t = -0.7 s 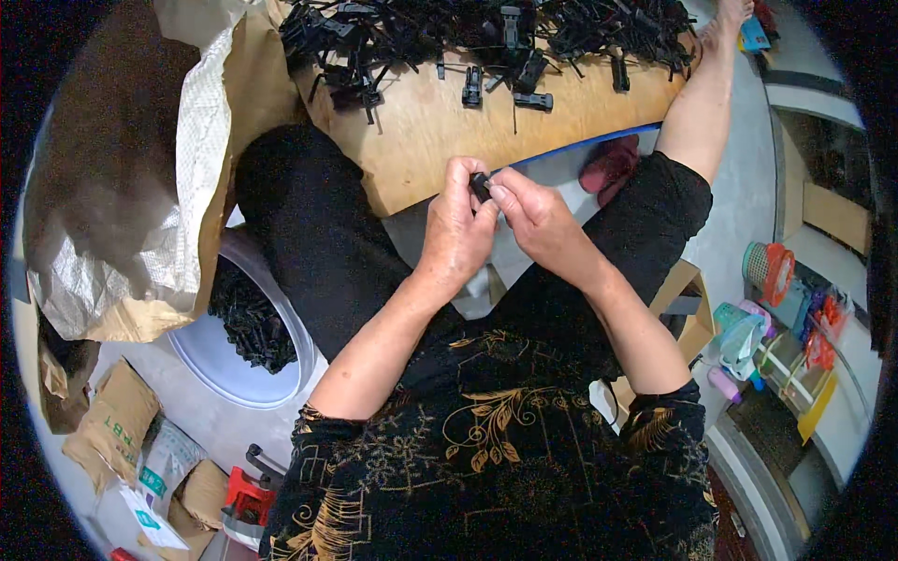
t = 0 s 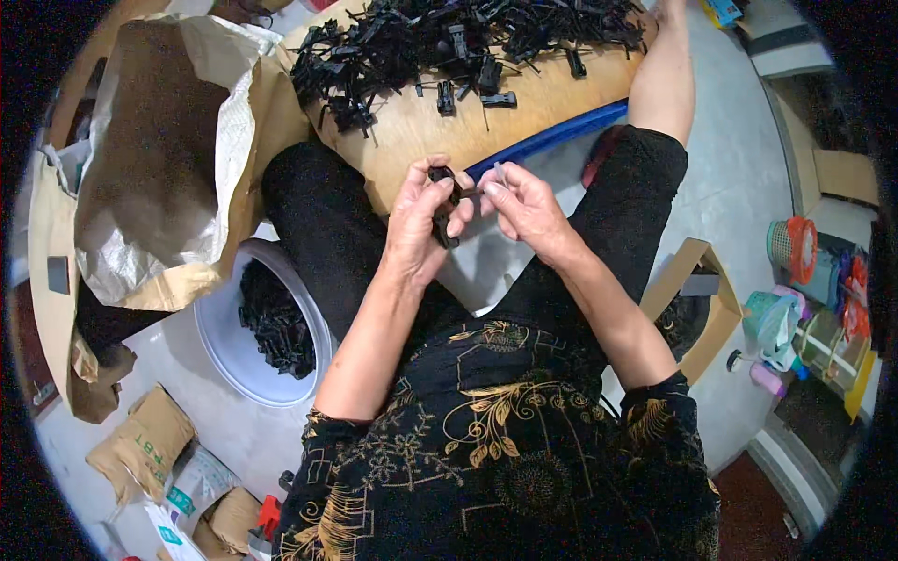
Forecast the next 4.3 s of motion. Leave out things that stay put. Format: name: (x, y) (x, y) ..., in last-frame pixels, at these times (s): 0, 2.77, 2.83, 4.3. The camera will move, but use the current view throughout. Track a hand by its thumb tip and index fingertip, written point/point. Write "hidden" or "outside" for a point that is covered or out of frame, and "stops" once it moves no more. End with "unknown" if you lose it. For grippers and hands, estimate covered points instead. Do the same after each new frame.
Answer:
black plastic clip: (498, 100) (483, 120) (483, 124) (460, 173)
left hand: (450, 179)/(445, 159) (344, 255)/(329, 222) (396, 217)/(387, 186) (460, 188)/(459, 160)
right hand: (487, 186)/(479, 185) (500, 129)/(498, 111) (499, 135)/(494, 116) (466, 180)/(457, 181)

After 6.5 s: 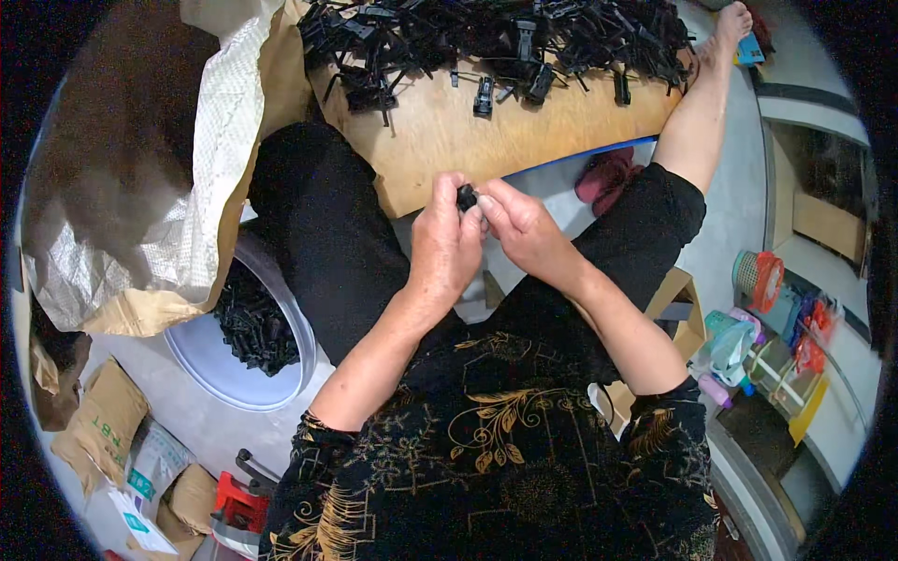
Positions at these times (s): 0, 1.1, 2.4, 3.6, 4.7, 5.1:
black plastic clip: (484, 97) (496, 163) (487, 207) (525, 199) (512, 215) (506, 214)
left hand: (473, 209)/(462, 184) (497, 207)/(475, 129) (508, 222)/(496, 194) (503, 202)/(518, 180) (515, 237)/(519, 201) (505, 228)/(510, 196)
right hand: (481, 204)/(479, 209) (502, 166)/(501, 173) (506, 214)/(507, 219) (533, 200)/(534, 197) (526, 228)/(509, 211) (512, 222)/(499, 204)

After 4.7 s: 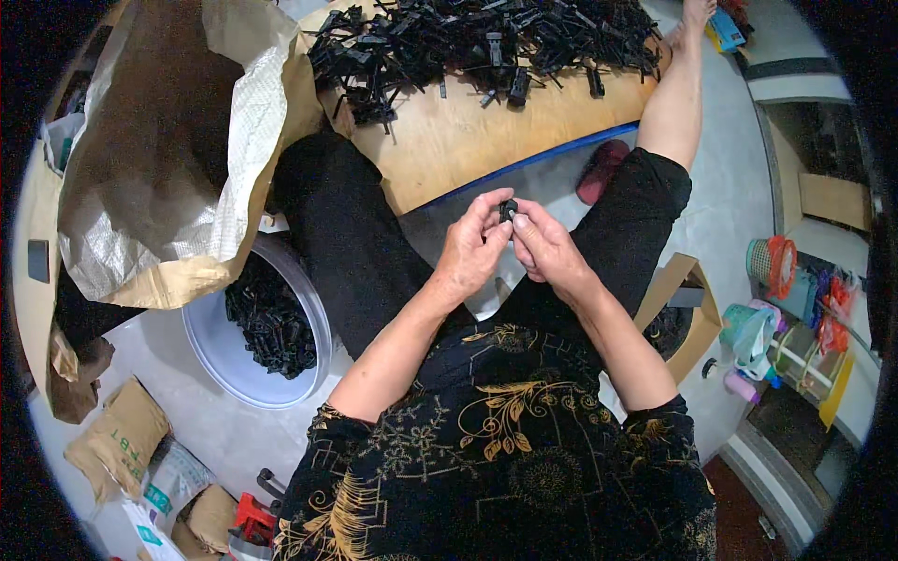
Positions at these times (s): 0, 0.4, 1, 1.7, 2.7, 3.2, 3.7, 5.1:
black plastic clip: (495, 49) (495, 49) (495, 49) (480, 137) (492, 193) (478, 189) (461, 187) (470, 201)
left hand: (510, 228)/(511, 195) (500, 221)/(500, 191) (299, 282)/(292, 256) (481, 166)/(478, 130) (499, 203)/(496, 177) (477, 197)/(477, 171) (464, 186)/(458, 162) (478, 212)/(472, 192)
right hand: (518, 217)/(503, 206) (504, 213)/(493, 201) (531, 82)/(538, 64) (512, 173)/(503, 159) (502, 199)/(492, 182) (486, 191)/(480, 174) (511, 199)/(504, 199) (483, 207)/(479, 209)

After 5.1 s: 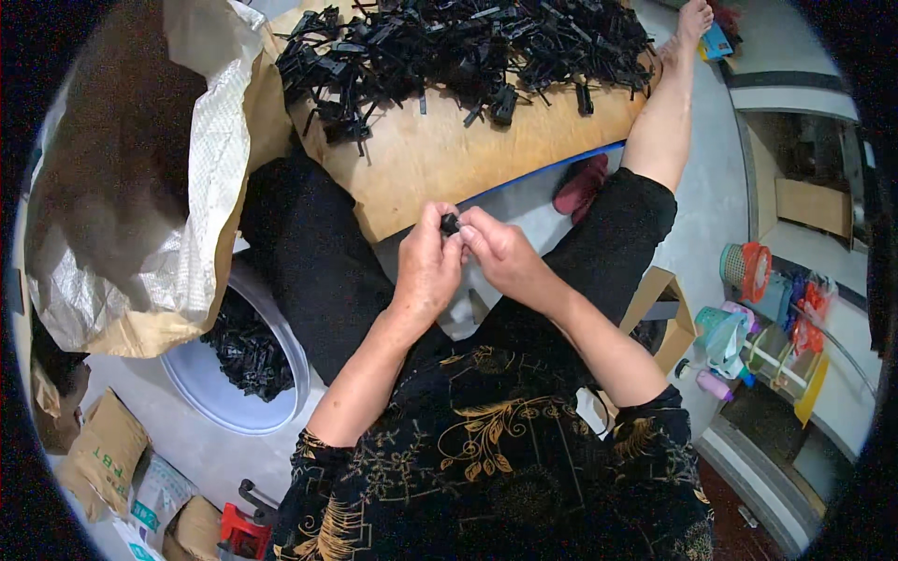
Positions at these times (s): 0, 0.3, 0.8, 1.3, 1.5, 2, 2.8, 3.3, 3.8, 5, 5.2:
black plastic clip: (449, 224) (446, 214) (443, 263) (463, 276) (465, 299) hidden hidden (458, 293) hidden (448, 269) (442, 275)
black plastic clip: (584, 100) (584, 100) (585, 98) (520, 261) (507, 283) (469, 235) (451, 217) (495, 263) (492, 247) (461, 236) (456, 252)
left hand: (457, 236)/(452, 215) (456, 223)/(446, 206) (446, 224)/(453, 238) (478, 217)/(512, 221) (489, 248)/(522, 251) (490, 245)/(481, 212) (468, 220)/(455, 198) (483, 246)/(495, 213) (492, 253)/(497, 219) (463, 217)/(464, 204) (449, 216)/(455, 223)
right hand: (464, 232)/(459, 233) (460, 222)/(453, 219) (575, 103)/(592, 102) (533, 246)/(519, 222) (534, 259)/(506, 242) (493, 235)/(490, 235) (479, 214)/(472, 214) (507, 225)/(493, 220) (496, 225)/(486, 226) (520, 112)/(521, 92) (520, 94)/(521, 82)

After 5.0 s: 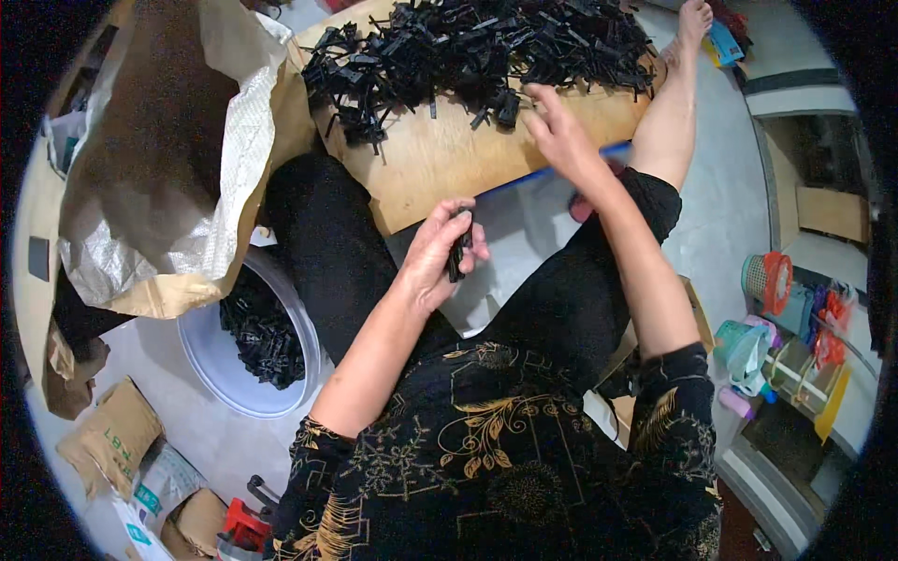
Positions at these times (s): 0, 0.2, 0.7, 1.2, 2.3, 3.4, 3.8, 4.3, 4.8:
black plastic clip: (507, 109) (509, 111) (508, 124) (511, 133) (458, 217) (466, 230) (492, 254) (471, 220) (464, 215)
small metal blade: hidden hidden (529, 92) hidden hidden (512, 211) (516, 220) hidden hidden
left hand: (468, 214)/(471, 203) (455, 212)/(461, 221) (268, 288)/(273, 293) (415, 250)/(385, 202) (482, 231)/(472, 209) (465, 222)/(472, 199) (497, 255)/(507, 224) (476, 233)/(480, 204) (471, 229)/(474, 202)
right hand: (523, 117)/(525, 99) (524, 101)/(525, 90) (518, 111)/(527, 106) (501, 157)/(510, 162) (482, 219)/(481, 226) (500, 219)/(491, 218) (499, 238)/(491, 232) (494, 223)/(474, 218) (480, 215)/(470, 209)

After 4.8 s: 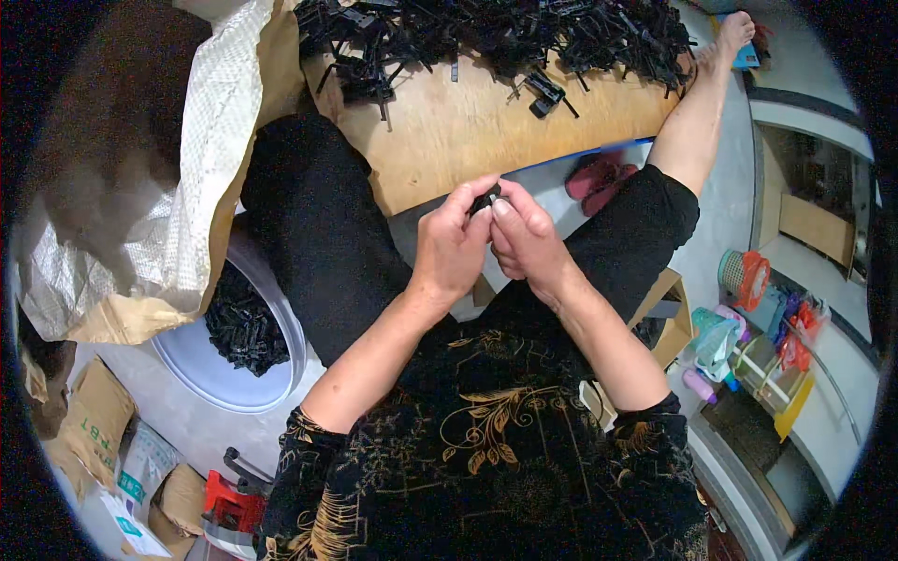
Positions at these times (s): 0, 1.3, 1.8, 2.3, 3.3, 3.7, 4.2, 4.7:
black plastic clip: (544, 87) (524, 221) (509, 238) (490, 208) (473, 196) (512, 236) (514, 231) (491, 199)
left hand: (486, 212)/(491, 181) (484, 191)/(522, 196) (502, 225)/(515, 202) (506, 220)/(492, 190) (479, 198)/(468, 169) (500, 227)/(508, 198) (515, 243)/(525, 204) (494, 215)/(491, 178)
right hand: (499, 199)/(484, 188) (540, 224)/(523, 194) (528, 228)/(515, 197) (509, 211)/(504, 215) (510, 204)/(495, 198) (528, 213)/(516, 199) (518, 215)/(509, 209) (508, 201)/(485, 198)

